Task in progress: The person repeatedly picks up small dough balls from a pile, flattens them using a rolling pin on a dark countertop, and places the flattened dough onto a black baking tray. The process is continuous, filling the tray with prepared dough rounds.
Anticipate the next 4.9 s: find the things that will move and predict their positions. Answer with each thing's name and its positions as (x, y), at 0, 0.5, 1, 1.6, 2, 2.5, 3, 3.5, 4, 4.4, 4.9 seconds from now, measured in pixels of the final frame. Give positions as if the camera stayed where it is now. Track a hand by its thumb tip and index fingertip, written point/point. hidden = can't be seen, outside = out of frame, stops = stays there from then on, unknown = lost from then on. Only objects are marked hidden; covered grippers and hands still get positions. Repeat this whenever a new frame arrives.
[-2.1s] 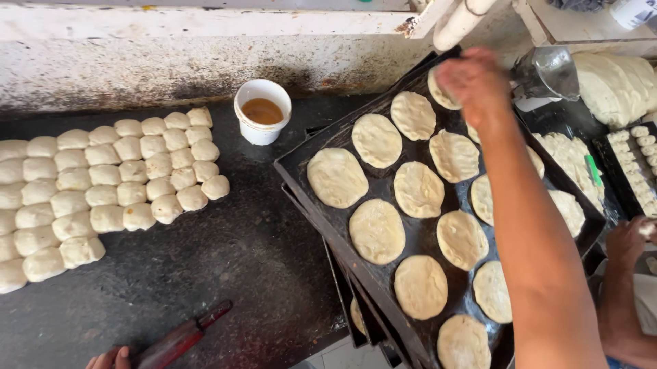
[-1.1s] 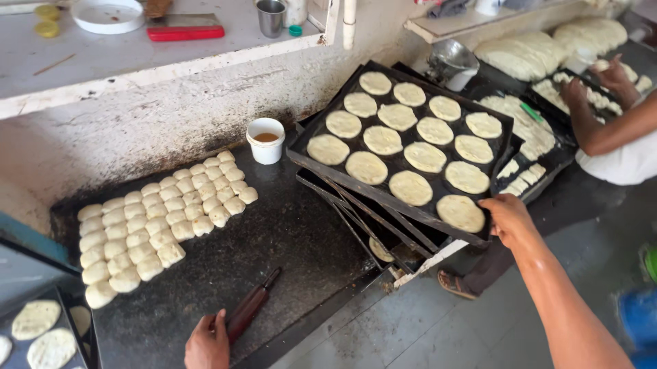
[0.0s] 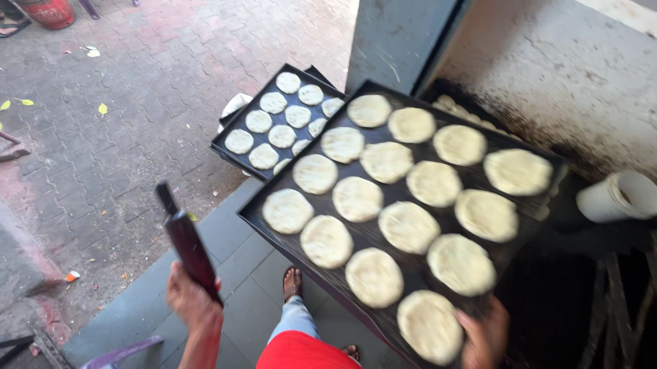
black baking tray filled with dough rounds: (395, 210) (302, 140) (307, 126) stops
dark red rolling pin: (192, 253) (145, 271) (244, 221) (332, 248) (377, 250) (384, 247) (399, 251) (455, 295) (441, 312) (414, 303) (396, 288)
pale dough ball: (456, 204) (456, 204) (456, 204) (460, 232) (455, 304) (453, 313) (454, 298) (470, 297) (470, 297) (460, 307) outside
left hand: (173, 266)/(189, 269) (148, 261)/(160, 268) (225, 222)/(230, 232) (315, 240)/(314, 249) (367, 238)/(358, 243) (379, 234)/(368, 239) (391, 239)/(380, 240) (463, 271)/(447, 266) (436, 298)/(433, 288) (409, 287)/(409, 274) (391, 266)/(389, 258)
right hand: (460, 308)/(480, 291) (321, 190)/(337, 186) (434, 215)/(438, 215) (464, 233)/(479, 224) (447, 304)/(455, 297) (450, 322)/(452, 304) (404, 310)/(447, 292) (481, 313)/(477, 315) (467, 321)/(468, 325) (454, 313)/(459, 311) outside

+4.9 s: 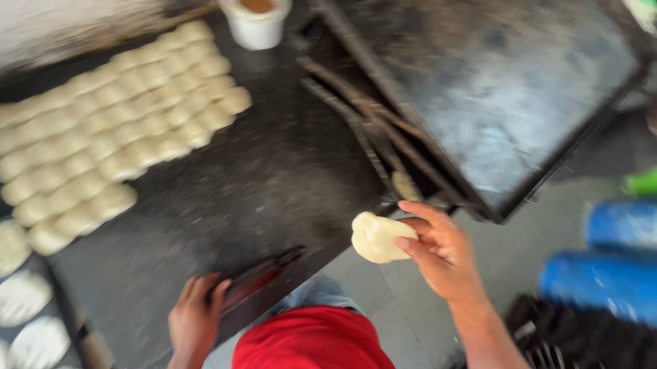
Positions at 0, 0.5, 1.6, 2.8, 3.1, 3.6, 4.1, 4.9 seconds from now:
dark red rolling pin: (251, 282) (253, 267) (253, 255) (217, 283) (208, 286) (208, 281) (217, 276) (299, 235)
pale dough ball: (382, 238) (532, 191) (514, 191) stops
pale dough ball: (115, 198) (115, 198) (115, 198) (305, 227) (304, 228) (294, 231) (295, 229) (292, 212)
left hand: (225, 282)/(216, 276) (226, 264)/(222, 264) (220, 259)/(218, 261) (181, 285)/(181, 289) (168, 289)/(170, 295) (167, 288)/(170, 295) (181, 280)/(182, 284) (277, 226)/(269, 232)
right hand: (403, 242)/(406, 203) (529, 230)/(530, 207) (534, 149)/(524, 146) (313, 221)/(312, 206) (302, 232)/(297, 224) (310, 233)/(291, 223) (289, 282)/(286, 231) (320, 207)/(324, 209)

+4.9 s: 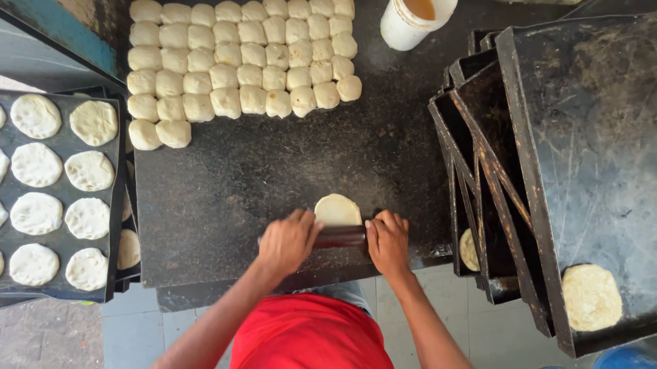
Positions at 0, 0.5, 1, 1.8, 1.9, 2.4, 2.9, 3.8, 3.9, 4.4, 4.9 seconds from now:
dark red rolling pin: (335, 237) (305, 268) (309, 258) (310, 244) (311, 244) (277, 249) (246, 249) (247, 246) (248, 244) (254, 243) (329, 215)
pale dough ball: (338, 213) (337, 223) (514, 279) (581, 209) (570, 235) stops
pale dough ball: (349, 88) (349, 88) (349, 88) (349, 88) (349, 88) (349, 88) (349, 148) (348, 231) (328, 230) (331, 227) (338, 220)
left hand: (320, 221)/(309, 222) (290, 267)/(279, 251) (287, 249)/(280, 237) (289, 235)/(282, 228) (291, 234)/(284, 228) (251, 242)/(245, 238) (213, 245)/(215, 243) (213, 239)/(214, 242) (214, 238)/(214, 241) (225, 236)/(223, 239) (315, 184)/(303, 193)
right hand: (365, 219)/(367, 222) (339, 218)/(340, 213) (521, 285)/(547, 244) (592, 204)/(577, 191) (599, 209)/(585, 197) (394, 151)/(394, 142) (356, 157)/(366, 136) (354, 241)/(343, 226) (338, 237)/(326, 222) (305, 285)/(320, 230) (360, 200)/(364, 206)

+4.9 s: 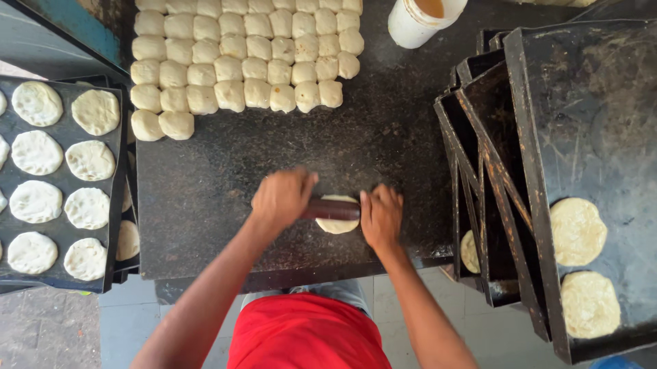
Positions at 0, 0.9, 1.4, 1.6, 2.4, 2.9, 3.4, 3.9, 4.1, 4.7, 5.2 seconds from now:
dark red rolling pin: (330, 209) (312, 259) (302, 243) (303, 238) (283, 233) (244, 242) (246, 235) (242, 236) (244, 236) stops
pale dough ball: (338, 214) (347, 216) (490, 232) (622, 158) (563, 159) stops
pale dough ball: (331, 93) (331, 93) (331, 93) (331, 93) (331, 93) (321, 116) (343, 228) (344, 230) (324, 221) stops
left hand: (316, 178)/(303, 186) (299, 257)/(289, 242) (283, 237)/(274, 228) (282, 229)/(275, 223) (258, 230)/(252, 228) (213, 234)/(213, 233) (213, 228)/(214, 230) (209, 228)/(210, 231) (211, 228)/(212, 231) stops
right hand: (361, 195)/(365, 201) (348, 215)/(353, 201) (519, 236)/(567, 192) (598, 179)/(638, 146) (594, 191)/(562, 169) (322, 119)/(330, 110) (348, 225)/(348, 213) (354, 236)/(342, 222) (335, 231)/(322, 211) (329, 228)/(325, 208) (300, 267)/(317, 215)

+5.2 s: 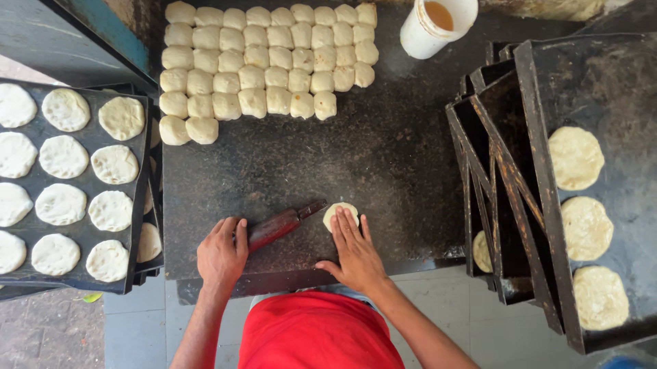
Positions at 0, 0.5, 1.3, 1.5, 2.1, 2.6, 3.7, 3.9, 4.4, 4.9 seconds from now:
dark red rolling pin: (271, 230) (299, 219) (337, 245) (313, 253) (297, 246) (292, 238) (254, 240) (255, 238) (257, 229) (264, 228)
pale dough ball: (341, 217) (345, 220) (344, 215) (342, 214) (468, 218) (541, 82) (556, 84) stops
pale dough ball: (324, 106) (324, 106) (324, 106) (324, 106) (324, 106) (324, 106) (360, 183) (363, 226) (364, 235) (347, 228)
left hand: (241, 221)/(241, 222) (274, 209)/(269, 212) (324, 241)/(314, 232) (297, 248)/(288, 241) (272, 233)/(268, 231) (264, 230)/(262, 228) (223, 233)/(223, 234) (224, 230)/(224, 234) (224, 225)/(226, 229) (235, 222)/(233, 229)
right hand: (318, 262)/(336, 213) (349, 246)/(359, 214) (359, 214)/(367, 205) (349, 215)/(351, 211) (499, 226)/(521, 185) (568, 93)/(567, 69) (362, 186)/(371, 165) (372, 222)/(377, 208) (367, 243)/(360, 225) (315, 277)/(338, 222)

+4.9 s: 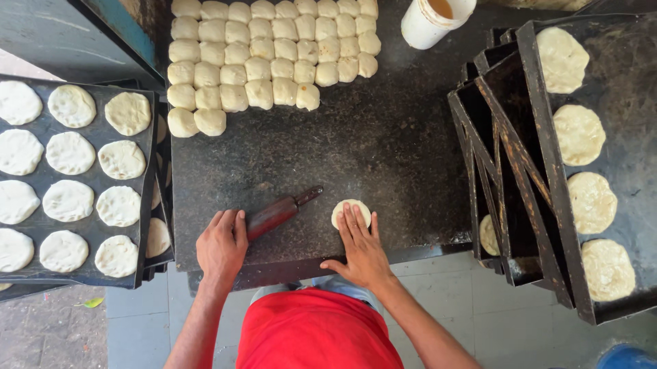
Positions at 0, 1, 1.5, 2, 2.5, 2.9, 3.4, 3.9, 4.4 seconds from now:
dark red rolling pin: (270, 217) (354, 233) (327, 251) (315, 246) (301, 238) (318, 230) (245, 233) (261, 225) (269, 220)
pale dough ball: (351, 215) (354, 209) (356, 216) (551, 271) (647, 251) stops
pale dough ball: (307, 97) (307, 97) (307, 97) (307, 97) (307, 97) (307, 97) (298, 101) (378, 208) (369, 215)
left hand: (241, 213)/(239, 219) (339, 228)/(331, 224) (311, 249)/(303, 233) (295, 235)/(291, 225) (278, 226)/(276, 220) (295, 221)/(292, 215) (217, 237)/(217, 235) (230, 222)/(232, 222) (241, 217)/(241, 219)
right hand: (322, 265)/(342, 210) (377, 215)/(381, 217) (356, 215)/(357, 205) (582, 286)/(621, 255) outside outside (298, 106)/(308, 103) (390, 206)/(393, 190) (371, 224)/(365, 205)

